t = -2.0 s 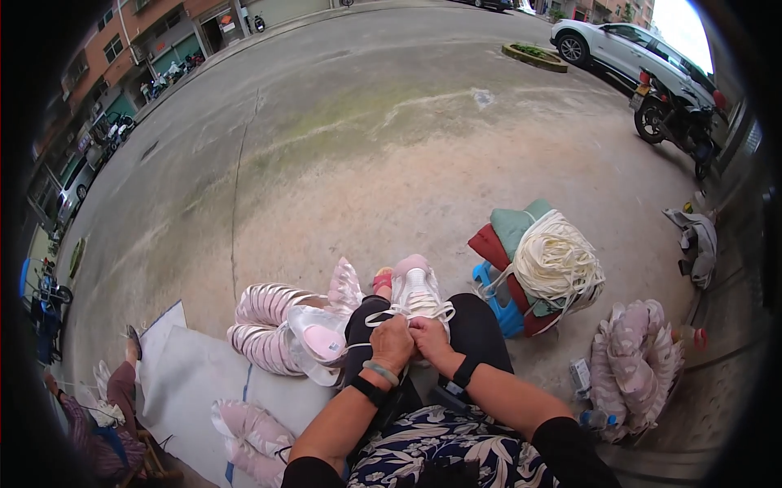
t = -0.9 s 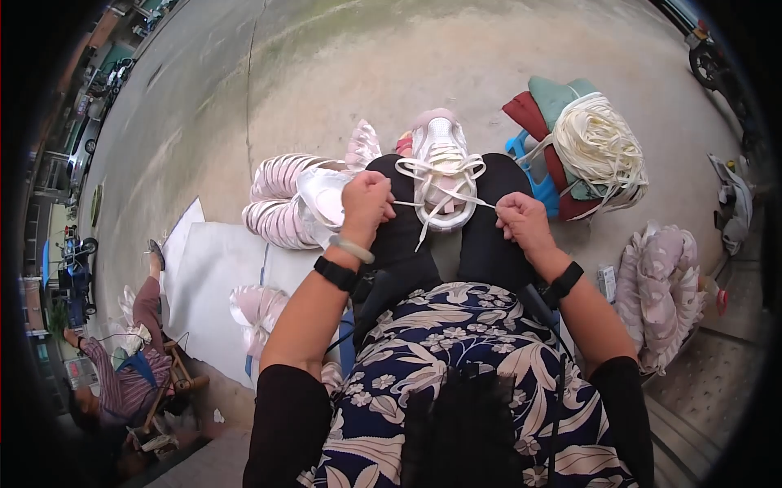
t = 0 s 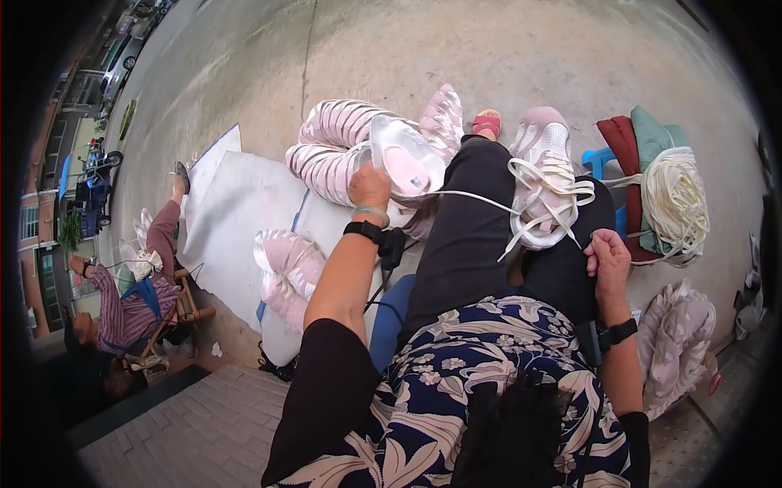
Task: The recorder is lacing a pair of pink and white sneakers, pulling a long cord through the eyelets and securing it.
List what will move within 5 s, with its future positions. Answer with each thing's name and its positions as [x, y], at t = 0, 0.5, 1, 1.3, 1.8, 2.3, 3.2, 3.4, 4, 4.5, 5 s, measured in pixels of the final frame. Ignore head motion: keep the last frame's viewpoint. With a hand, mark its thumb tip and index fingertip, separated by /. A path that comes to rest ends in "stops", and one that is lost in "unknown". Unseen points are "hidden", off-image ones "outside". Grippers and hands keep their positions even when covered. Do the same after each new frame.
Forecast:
pink and white sneaker upper: [406, 160] [509, 220] [472, 168] [471, 169] [553, 205] [557, 178] [554, 183] [559, 187] [552, 181] [557, 180] [550, 176]
white shoelace: hidden hidden hidden hidden hidden hidden hidden hidden [669, 196] [659, 171] [610, 230]
left hand: [381, 169]/[373, 170] [425, 177]/[424, 172] [416, 222]/[401, 179] [457, 243]/[453, 220] [519, 273]/[511, 264] [544, 260]/[548, 245] [520, 203]/[512, 198] [523, 207]/[515, 198] [515, 207]/[510, 191] [528, 210]/[523, 196] [550, 257]/[547, 254]
right hand: [597, 235]/[593, 235] [575, 232]/[575, 236] [564, 214]/[573, 222] [562, 214]/[571, 221] [558, 211]/[565, 219] [558, 222]/[574, 213] [557, 221]/[564, 219] [576, 229]/[577, 224] [664, 202]/[663, 202] [632, 189]/[633, 189] [633, 245]/[633, 241]

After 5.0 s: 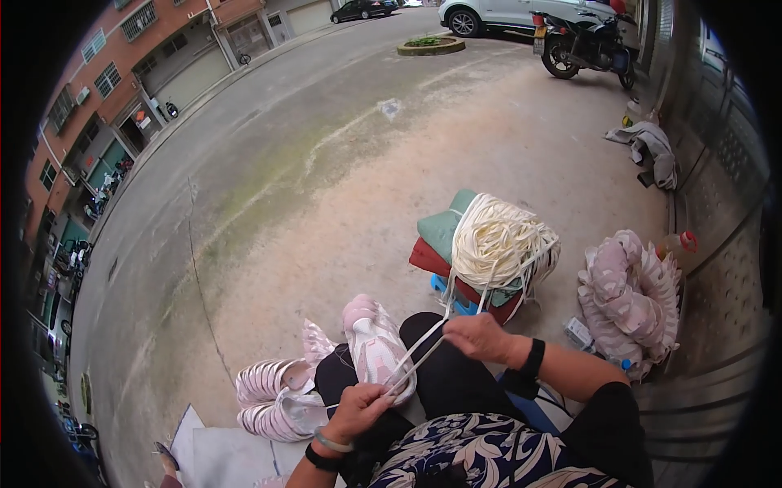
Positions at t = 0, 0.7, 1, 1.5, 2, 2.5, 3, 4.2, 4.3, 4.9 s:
white shoelace: [422, 348] [446, 351] [406, 376] [419, 356] [440, 335] [387, 357] [380, 338] stops
left hand: [393, 399]/[393, 397] [398, 387]/[395, 388] [388, 394]/[386, 395] [390, 397]/[389, 398] [403, 383]/[399, 384] [384, 365]/[381, 362] [377, 344]/[368, 342] [378, 342]/[371, 342] [378, 342]/[371, 342] [377, 350]/[369, 344]
right hand: [449, 338]/[449, 334] [391, 380]/[386, 383] [418, 367]/[419, 367] [445, 319]/[454, 321] [394, 378]/[402, 377] [394, 357]/[390, 355] [392, 334]/[394, 334] stops

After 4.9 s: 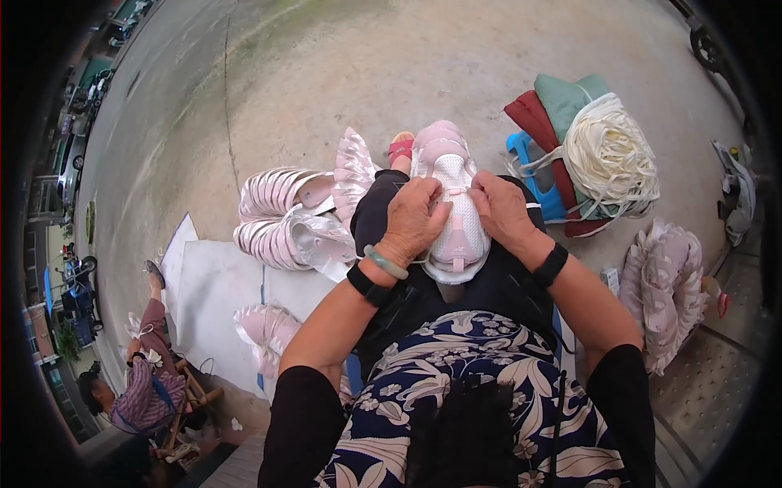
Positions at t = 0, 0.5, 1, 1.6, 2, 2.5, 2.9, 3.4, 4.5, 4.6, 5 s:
white shoelace: [455, 192] [455, 189] [458, 191] [452, 195] [453, 194] [452, 193] [451, 192] [452, 190] [443, 192] [449, 193] [434, 188]
left hand: [446, 203]/[438, 192] [444, 199]/[441, 190] [441, 199]/[438, 190] [438, 201]/[434, 194] [440, 203]/[437, 191] [441, 201]/[440, 189] [447, 198]/[445, 192] [448, 190]/[441, 189] [398, 217]/[400, 197] [409, 212]/[414, 200] [276, 185]/[281, 182]
right hand: [473, 193]/[477, 187] [472, 191]/[475, 189] [474, 188]/[478, 188] [468, 192]/[471, 189] [469, 191]/[472, 190] [463, 189]/[466, 187] [459, 187]/[459, 186] [461, 183]/[461, 183] [487, 197]/[485, 188] [488, 198]/[489, 191] [523, 199]/[528, 198]

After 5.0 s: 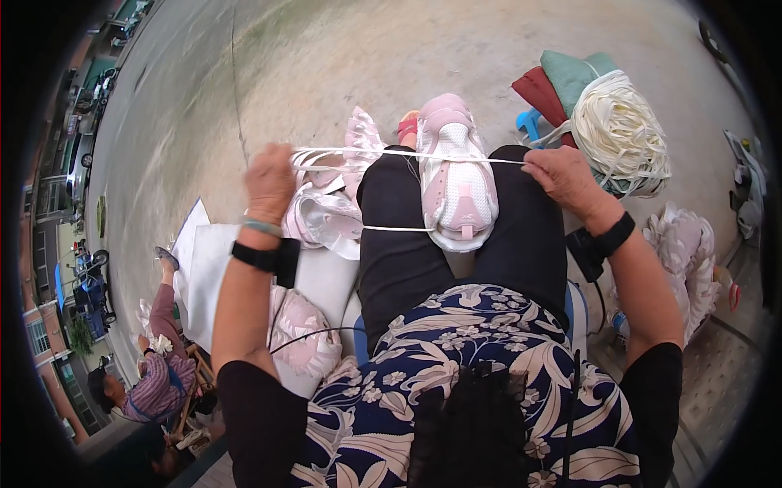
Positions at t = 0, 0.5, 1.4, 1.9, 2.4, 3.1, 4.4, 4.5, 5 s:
white shoelace: [440, 157] [454, 171] [457, 270] [450, 143] [428, 185] [453, 163] [448, 161] [444, 162] [437, 163]
left hand: [283, 159]/[288, 156] [159, 191]/[161, 190] [85, 217]/[83, 210] [84, 240]/[89, 242] [95, 199]/[101, 209] [449, 193]/[449, 189] [455, 195]/[459, 180] [429, 179]/[427, 173] [418, 166]/[420, 172]
right hand: [530, 169]/[535, 167] [675, 170]/[680, 161] unknown

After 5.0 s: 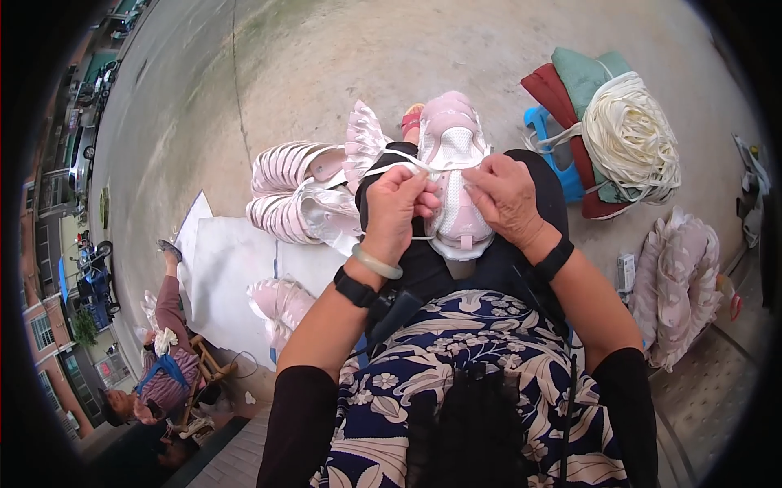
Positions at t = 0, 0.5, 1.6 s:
left hand: [421, 171]/[423, 178] [432, 172]/[429, 178] [447, 165]/[444, 163]

